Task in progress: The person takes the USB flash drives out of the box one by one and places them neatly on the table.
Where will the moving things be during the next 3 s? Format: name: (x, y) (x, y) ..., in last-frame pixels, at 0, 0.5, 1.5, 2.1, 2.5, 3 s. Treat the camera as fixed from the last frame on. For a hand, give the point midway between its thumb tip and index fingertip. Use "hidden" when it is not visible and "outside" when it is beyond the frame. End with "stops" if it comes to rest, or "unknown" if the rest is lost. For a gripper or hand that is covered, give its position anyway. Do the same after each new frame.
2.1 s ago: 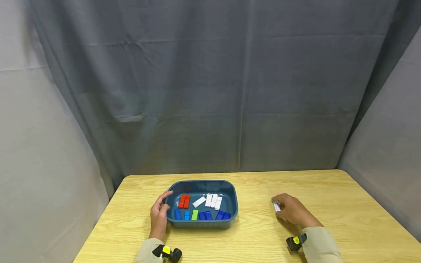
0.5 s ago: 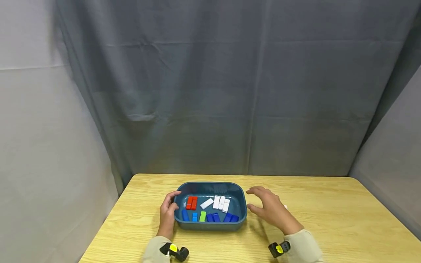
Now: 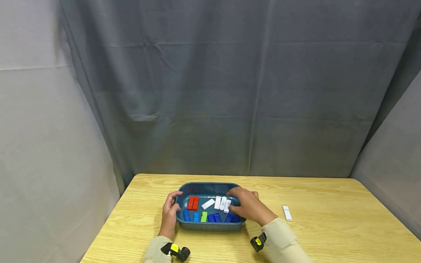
white USB flash drive: (228, 206) (227, 204) (227, 204) (227, 202) (229, 197) (246, 189)
right hand: (233, 199) (229, 203) (230, 203) (229, 200) (232, 195) (249, 187)

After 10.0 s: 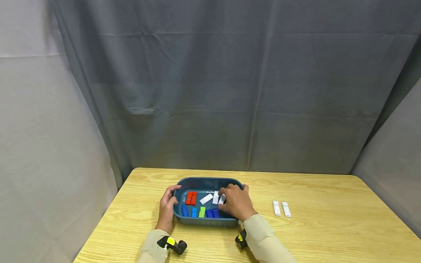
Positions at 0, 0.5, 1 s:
white USB flash drive: (222, 199) (223, 195) (237, 194)
right hand: (224, 199) (225, 195) (239, 194)

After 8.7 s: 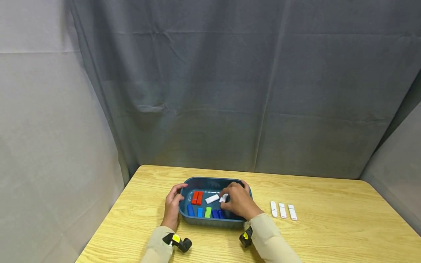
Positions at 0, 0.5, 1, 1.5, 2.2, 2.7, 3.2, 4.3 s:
white USB flash drive: (224, 198) (234, 195) (254, 192) (269, 194) (265, 201) (265, 207) (265, 208) (265, 205)
right hand: (226, 199) (235, 195) (256, 192) (269, 194) (266, 199) (266, 203) (266, 204) (265, 196)

